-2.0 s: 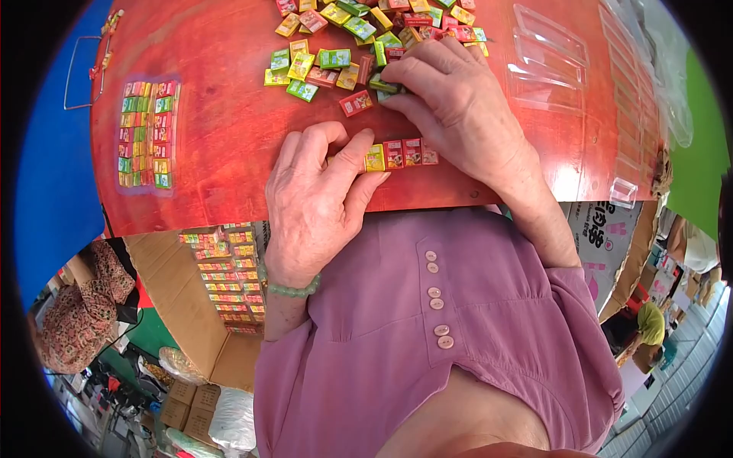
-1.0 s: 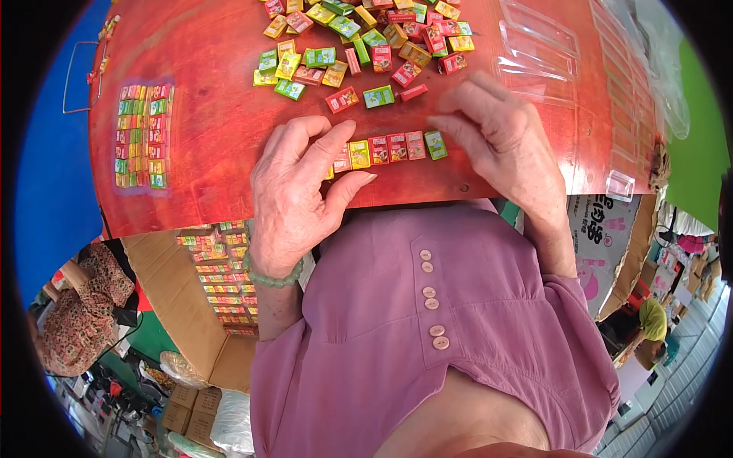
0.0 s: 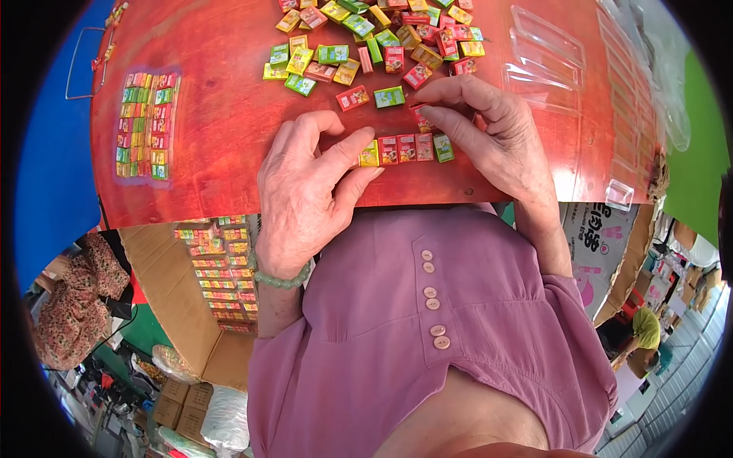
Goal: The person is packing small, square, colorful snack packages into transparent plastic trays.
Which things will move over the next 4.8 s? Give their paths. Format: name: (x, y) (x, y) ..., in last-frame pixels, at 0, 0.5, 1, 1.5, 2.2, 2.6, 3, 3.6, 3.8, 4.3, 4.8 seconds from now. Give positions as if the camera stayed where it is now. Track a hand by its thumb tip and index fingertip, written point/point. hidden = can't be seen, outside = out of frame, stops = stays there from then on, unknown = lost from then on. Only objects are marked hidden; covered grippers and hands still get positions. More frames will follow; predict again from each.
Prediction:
green snack package: (389, 97) (389, 97) (389, 97) (389, 97) (363, 155) (370, 145) (373, 154) (375, 155) stops
yellow snack package: (368, 153) (368, 153) (368, 153) (375, 155) (346, 151) (352, 156) (352, 156) (352, 156) (352, 156) (352, 156) (360, 158)
pink snack package: hidden hidden hidden hidden hidden (329, 153) (335, 154) (337, 159) (338, 158) (341, 162) (345, 160)
yellow snack package: hidden hidden hidden (336, 158) (322, 163) (314, 166) (320, 162) (323, 166) (322, 164) (326, 165) (329, 166)
red snack package: (421, 118) (409, 126) (466, 129) (448, 91) stops
left hand: (367, 170)/(366, 132) (369, 171)/(362, 136) (369, 170)/(369, 127) (378, 175)/(373, 135) (341, 167)/(341, 132) (336, 174)/(337, 125) (335, 175)/(336, 132) (338, 176)/(337, 139) (339, 177)/(336, 139) (346, 180)/(350, 131) (346, 182)/(350, 129)
right hand: (427, 115)/(417, 103) (417, 124)/(415, 119) (472, 126)/(467, 119) (438, 96)/(434, 72) (400, 164)/(373, 144) (390, 157)/(370, 125) (386, 170)/(369, 139) (414, 148)/(400, 118) (463, 138)/(453, 109) (433, 170)/(427, 118) (414, 175)/(410, 128)

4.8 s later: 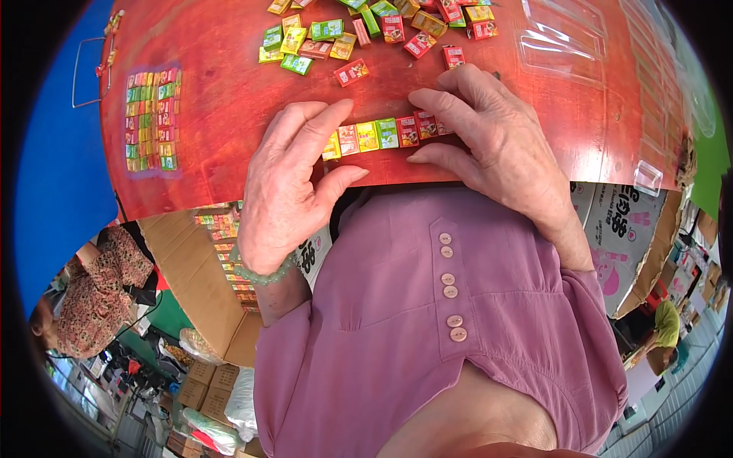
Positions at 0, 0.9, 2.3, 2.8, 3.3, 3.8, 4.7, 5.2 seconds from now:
green snack package: (387, 134) (409, 120) (548, 55) (545, 64) (546, 67) (545, 75) (544, 90) (545, 93)
yellow snack package: (368, 136) (383, 125) (528, 53) (526, 63) (529, 67) hidden hidden hidden
red snack package: (407, 132) (429, 119) (563, 59) (561, 65) (559, 64) (559, 74) (557, 93) (556, 96)
red snack package: (426, 125) hidden (565, 63) (564, 68) (563, 65) (563, 77) (562, 100) hidden
transparent plastic tray: (561, 63) (561, 63) (561, 63) (562, 64) (560, 66) (565, 81) (558, 87) (558, 92)
left hand: (354, 162)/(353, 107) (374, 139)/(386, 106) (528, 63)/(538, 43) (527, 93)/(537, 53) (514, 103)/(532, 59) (546, 120)/(545, 82) (529, 114)/(544, 73) (528, 115)/(548, 75)
right hand: (425, 153)/(418, 102) (437, 142)/(442, 104) (565, 76)/(568, 47) (562, 93)/(574, 61) (532, 117)/(557, 60) (541, 133)/(568, 85) (547, 108)/(558, 79) (551, 100)/(559, 85)

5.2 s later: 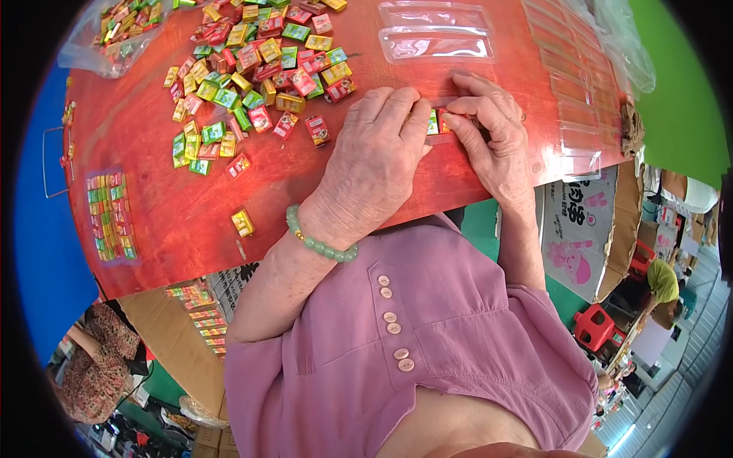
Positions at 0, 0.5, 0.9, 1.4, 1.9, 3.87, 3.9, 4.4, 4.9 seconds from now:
yellow snack package: (243, 223) (243, 223) (243, 223) (243, 223) (243, 223) (276, 188) stops
red snack package: (317, 131) (317, 131) (317, 131) (317, 131) (317, 131) (334, 134) (334, 134) (319, 146) (319, 146)
red snack package: (238, 165) (238, 165) (238, 165) (238, 165) (238, 165) (285, 170) (285, 170) (277, 164) (277, 164)
transparent plastic tray: (436, 119) (362, 123) (290, 134) (202, 157) (121, 199) (122, 215) stops
left hand: (419, 148)/(427, 103) (440, 144)/(436, 104) (444, 138)/(439, 117) (216, 186)/(179, 161) (129, 221)/(110, 217) (293, 179)/(273, 171) stops
right hand: (445, 124)/(449, 107) (452, 112)/(450, 98) (472, 115)/(464, 100) (418, 135)/(413, 110) (409, 151)/(401, 136) (343, 147)/(344, 118) (340, 146)/(341, 115) (319, 157)/(310, 120) (313, 152)/(302, 117)

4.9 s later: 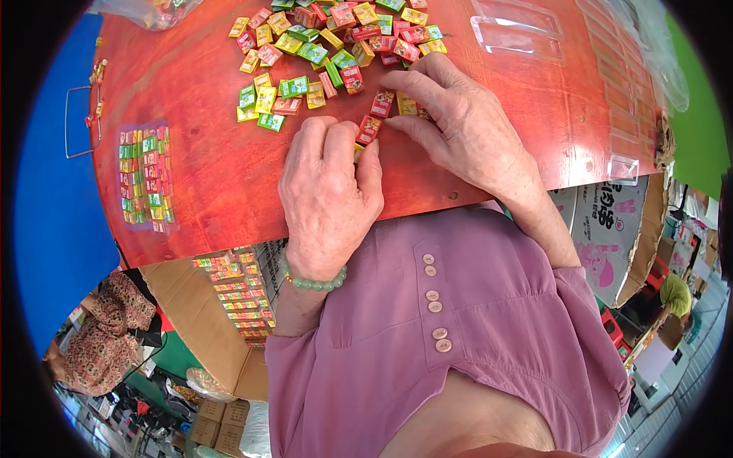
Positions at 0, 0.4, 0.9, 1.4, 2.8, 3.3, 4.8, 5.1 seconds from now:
yellow snack package: (357, 150) (349, 152) hidden hidden (313, 169) (311, 167) (312, 171) (345, 157)
red snack package: (424, 116) (424, 116) (424, 116) (424, 116) (424, 116) (424, 116) (379, 154) (427, 148)
red snack package: (369, 129) (369, 129) (370, 133) (379, 147) (318, 165) (317, 164) hidden hidden
red snack package: (383, 103) (392, 120) hidden hidden hidden hidden hidden hidden
yellow snack package: (407, 104) (407, 104) (407, 104) (407, 104) (360, 158) (358, 155) (363, 159) (402, 151)
left hand: (366, 150)/(353, 134) (360, 150)/(344, 135) (364, 161)/(354, 134) (368, 167)/(364, 125) (357, 176)/(345, 137) (355, 173)/(345, 135) (359, 176)/(357, 139) (390, 166)/(392, 128)
right hand: (395, 124)/(388, 87) (402, 130)/(383, 96) (388, 146)/(374, 113) (397, 158)/(381, 125) (348, 95)/(330, 72) (430, 132)/(422, 105) (392, 169)/(379, 137) (423, 168)/(424, 135)

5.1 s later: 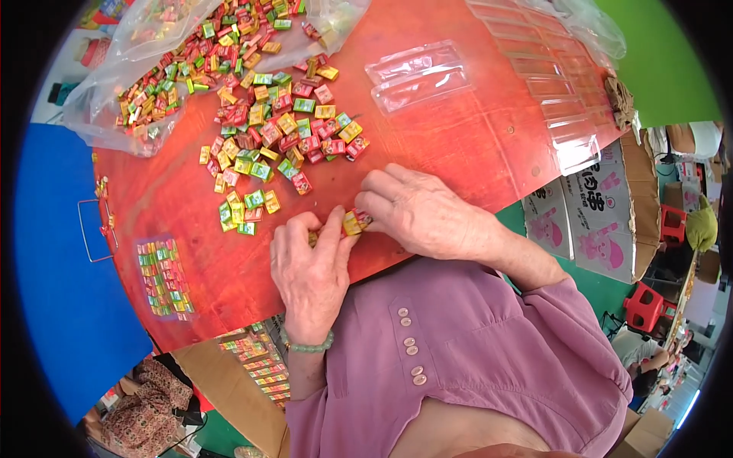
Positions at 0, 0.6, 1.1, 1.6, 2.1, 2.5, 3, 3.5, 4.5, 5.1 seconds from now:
yellow snack package: (313, 238) (359, 185) (334, 202) (338, 200) (340, 201) (339, 199) hidden hidden hidden (386, 103)
red snack package: (363, 218) (412, 167) (391, 178) (391, 178) (391, 178) (389, 177) (432, 100) (434, 80) (432, 76) (439, 90)
yellow snack package: (352, 223) (398, 178) (374, 190) (378, 187) (380, 188) (378, 187) (414, 106) (416, 86) (417, 84) (423, 95)
green snack package: hidden (422, 166) (405, 172) (405, 172) (405, 172) (401, 177) (447, 99) (447, 78) (441, 73) (449, 87)
pink snack package: hidden (414, 113) (414, 113) (420, 129) (419, 169) hidden hidden hidden hidden (459, 83)
left hand: (349, 237)/(339, 207) (398, 193)/(388, 164) (372, 205)/(361, 176) (376, 203)/(364, 173) (377, 204)/(366, 173) (377, 203)/(368, 173) (408, 121)/(401, 101) (413, 98)/(405, 81) (411, 129)/(394, 90) (400, 155)/(386, 99)
right hand: (375, 232)/(366, 205) (418, 182)/(412, 153) (412, 145)/(410, 121) (426, 139)/(422, 121) (417, 193)/(397, 157) (403, 196)/(393, 167) (441, 117)/(434, 88) (443, 88)/(436, 69) (449, 93)/(446, 75) (456, 120)/(452, 92)

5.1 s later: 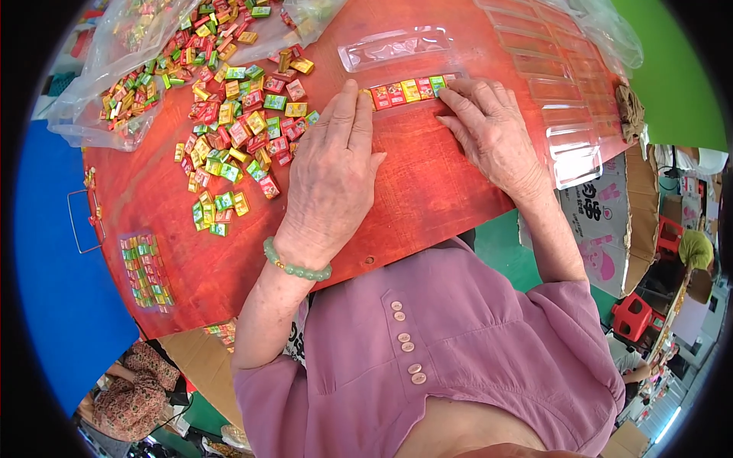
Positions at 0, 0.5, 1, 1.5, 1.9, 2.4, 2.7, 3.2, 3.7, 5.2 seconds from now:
red snack package: (425, 88) (421, 86) (427, 84) (360, 166) (309, 236) (193, 260) (152, 269) hidden hidden hidden
yellow snack package: (410, 90) (409, 90) (416, 89) (357, 169) (313, 237) (202, 274) (158, 277) hidden hidden hidden
green snack package: (438, 85) hidden hidden hidden (321, 224) (194, 256) (149, 258) (144, 251) (144, 252) hidden
pink snack package: (450, 80) hidden hidden hidden (332, 212) (194, 242) (147, 246) (142, 240) (140, 242) hidden
transparent plastic tray: (403, 92) (402, 92) (405, 93) (430, 149) (310, 238) (198, 271) (156, 274) (150, 266) stops
left hand: (379, 157)/(365, 97) (385, 148)/(370, 100) (390, 149)/(374, 103) (412, 186)/(409, 146) (320, 263)/(306, 233) (211, 288)/(191, 273) (168, 287)/(151, 277) (166, 278)/(152, 273) (165, 291)/(135, 302) (273, 234)/(242, 199)
right hand: (445, 120)/(442, 89) (424, 134)/(419, 88) (425, 141)/(426, 86) (438, 205)/(436, 151) (395, 274)/(372, 235) (375, 262)/(354, 229) (369, 256)/(349, 223) (369, 254)/(352, 222) (367, 256)/(354, 221) (344, 184)/(318, 157)

